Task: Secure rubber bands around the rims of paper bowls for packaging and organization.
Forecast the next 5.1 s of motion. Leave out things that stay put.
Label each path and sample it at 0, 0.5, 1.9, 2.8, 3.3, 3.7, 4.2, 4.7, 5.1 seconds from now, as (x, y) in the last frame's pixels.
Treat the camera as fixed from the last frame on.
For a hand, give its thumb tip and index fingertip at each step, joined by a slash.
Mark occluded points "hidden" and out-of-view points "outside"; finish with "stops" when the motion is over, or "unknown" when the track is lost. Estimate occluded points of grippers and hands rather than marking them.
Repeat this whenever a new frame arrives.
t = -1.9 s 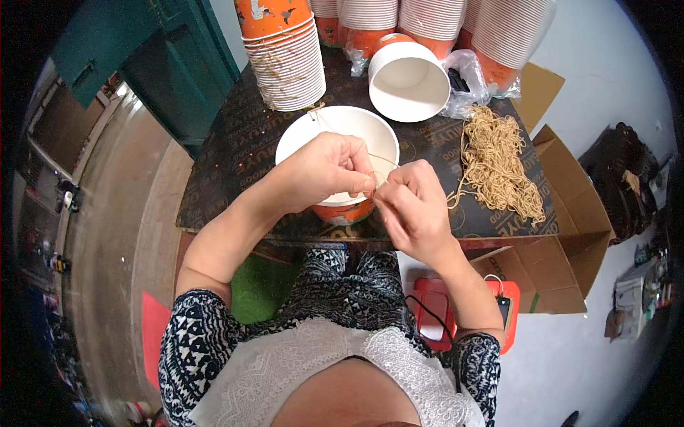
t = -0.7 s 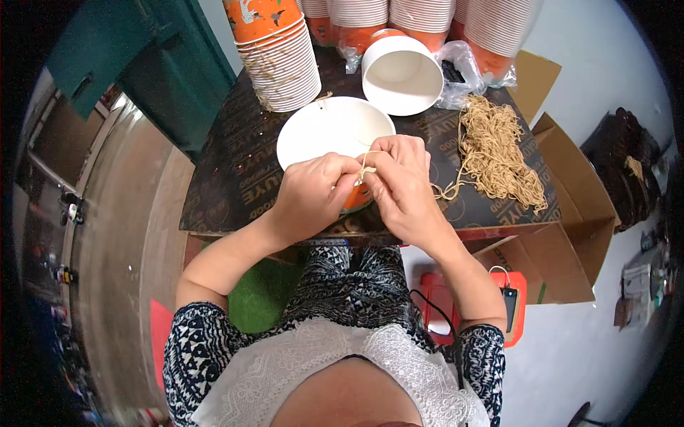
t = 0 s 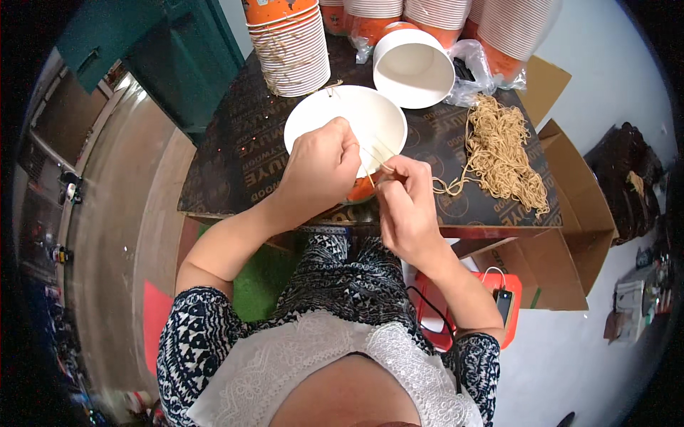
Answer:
orange paper bowl: (346, 141) (342, 141) (348, 141) (362, 136) (206, 77) outside outside outside outside
tan twine piece: (376, 155) (377, 147) (378, 145) (403, 147) (206, 130) hidden hidden hidden hidden
tan twine piece: (451, 188) (451, 188) (451, 188) (451, 188) (451, 188) (449, 174) (453, 167) stops
left hand: (352, 145)/(345, 151) (347, 154)/(344, 153) (360, 170)/(365, 170) (314, 128)/(295, 140) (181, 55)/(178, 53) outside outside (383, 66)/(377, 58) (374, 70)/(369, 65)
right hand: (381, 196)/(384, 189) (379, 174)/(383, 171) unknown

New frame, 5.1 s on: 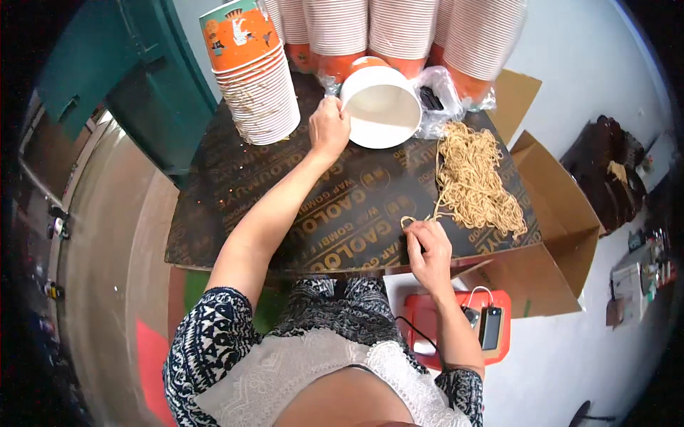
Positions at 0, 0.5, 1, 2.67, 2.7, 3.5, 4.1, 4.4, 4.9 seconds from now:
orange paper bowl: (381, 110) (380, 127) (329, 164) (321, 190) (321, 190) (321, 190) (321, 190) (321, 190) (304, 187)
tan twine piece: (421, 220) (421, 224) (424, 228) (419, 245) (418, 245) (330, 267) (393, 279) (412, 258) (408, 252)
left hand: (342, 111)/(337, 107) (338, 120)/(333, 108) (276, 162)/(286, 144) (419, 246)/(416, 253) (414, 250)/(411, 257) (334, 264)/(338, 267) (379, 301)/(381, 296) (377, 285)/(377, 279) (319, 189)/(323, 182)
right hand: (411, 235)/(410, 233) (413, 235)/(411, 234) (440, 225)/(439, 221) (437, 235)/(439, 240) (443, 230)/(443, 236) (383, 248)/(369, 222) (412, 251)/(383, 253) (417, 246)/(405, 259) (407, 238)/(390, 240)

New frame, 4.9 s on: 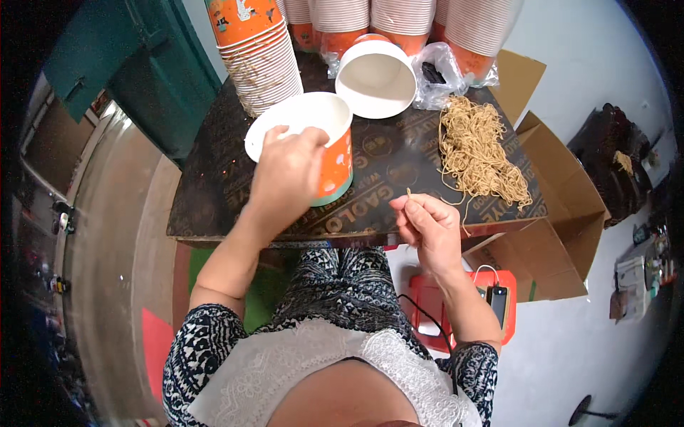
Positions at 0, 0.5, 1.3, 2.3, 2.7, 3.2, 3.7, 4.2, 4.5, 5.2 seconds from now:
orange paper bowl: (306, 147) (312, 179) (323, 192) (318, 181) (320, 173) stops
tan twine piece: (409, 200) (401, 156) (389, 163) (380, 156) (372, 180) (366, 187) (365, 187) (367, 189) (366, 188) (404, 202)
left hand: (320, 149)/(324, 142) (262, 132)/(271, 129) (281, 131)/(289, 128) (275, 167)/(277, 171) (304, 194)/(311, 188) (342, 210)/(340, 212) (340, 213)/(339, 217) (341, 215)/(342, 217) (339, 216)/(336, 218) (241, 154)/(239, 160)
right hand: (410, 199)/(393, 202) (399, 161)/(391, 146) (383, 165)/(380, 158) (366, 193)/(373, 174) (358, 207)/(364, 191) (352, 211)/(359, 196) (351, 210)/(358, 196) (357, 211)/(363, 200) (357, 210)/(362, 199) (400, 206)/(396, 185)

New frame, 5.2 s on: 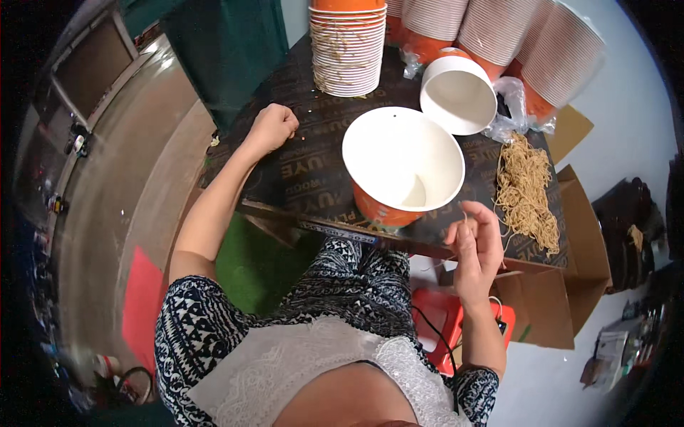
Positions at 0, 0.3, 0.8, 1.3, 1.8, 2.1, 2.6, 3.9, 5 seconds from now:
orange paper bowl: (401, 167) (401, 167) (401, 167) (401, 167) (401, 167) (401, 167) (399, 174) (390, 174) (384, 168)
tan twine piece: (466, 222) (443, 221) (430, 255) (411, 252) (403, 247) (418, 227) (434, 217) (421, 217) (414, 203)
left hand: (294, 123)/(290, 129) (302, 104)/(295, 109) (415, 258)/(417, 251) (402, 258)/(390, 258) (394, 244)/(391, 244) (383, 200)/(394, 181) (407, 207)/(408, 201) (417, 210)/(423, 207) (437, 194)/(427, 199)
right hand: (462, 225)/(463, 203) (446, 230)/(452, 220) (434, 263)/(438, 243) (418, 262)/(419, 259) (403, 254)/(406, 253) (420, 237)/(423, 238) (438, 224)/(434, 224) (425, 216)/(428, 217) (421, 216)/(416, 222)

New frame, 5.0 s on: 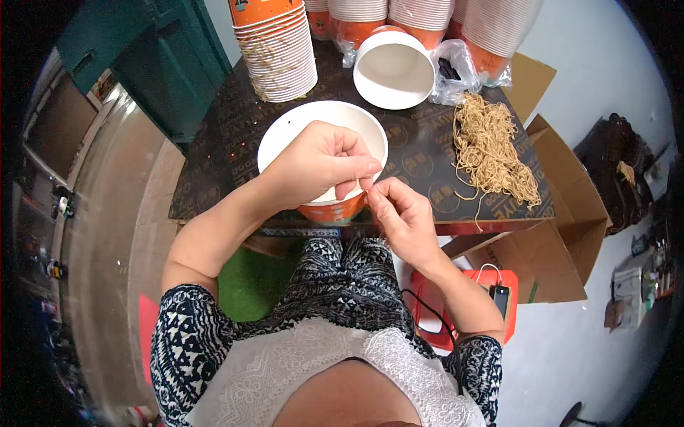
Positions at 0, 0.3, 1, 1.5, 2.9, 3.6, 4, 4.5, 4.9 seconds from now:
orange paper bowl: (324, 158) (326, 155) (326, 155) (326, 155) (336, 144) stops
tan twine piece: (360, 185) (385, 175) (388, 152) (386, 154) (370, 161) (374, 186) (370, 174) (377, 164) (377, 169)
left hand: (375, 170)/(368, 177) (378, 185)/(378, 180) (371, 170)/(366, 170) (372, 170)/(367, 171) (361, 176)/(360, 167) (353, 158)/(348, 159) (354, 156)/(349, 154) (361, 162)/(352, 158) (365, 171)/(360, 167)
right hand: (373, 196)/(371, 204) (388, 168)/(387, 182) (385, 179)/(391, 171) (385, 174)/(389, 167) (376, 171)/(367, 158) (384, 207)/(379, 199) (379, 203)/(377, 186) (380, 167)/(377, 171) (375, 167)/(371, 176)

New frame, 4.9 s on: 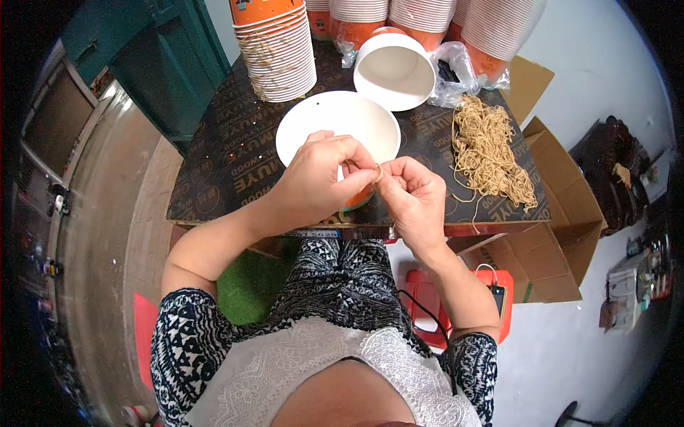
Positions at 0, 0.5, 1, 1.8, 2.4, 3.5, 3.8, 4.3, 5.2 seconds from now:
orange paper bowl: (339, 147) (342, 148) (342, 147) (337, 146) (351, 132) (350, 133) (344, 144) stops
tan twine piece: (379, 173) (381, 189) (392, 190) (424, 141) (406, 124) (401, 151) (398, 154) (399, 150) (400, 144)
left hand: (368, 175)/(363, 171) (364, 174)/(359, 176) (347, 162)/(344, 166) (343, 199)/(368, 175) (384, 218)/(383, 194) (329, 160)/(325, 154) (335, 181)/(333, 167) (345, 161)/(349, 151) (361, 169)/(370, 165)
right hand: (377, 171)/(373, 180) (390, 180)/(380, 184) (418, 210)/(419, 210) (469, 187)/(454, 190) (458, 156)/(441, 170) (391, 187)/(398, 194) (385, 196)/(395, 202) (380, 189)/(391, 195) (381, 183)/(386, 181)

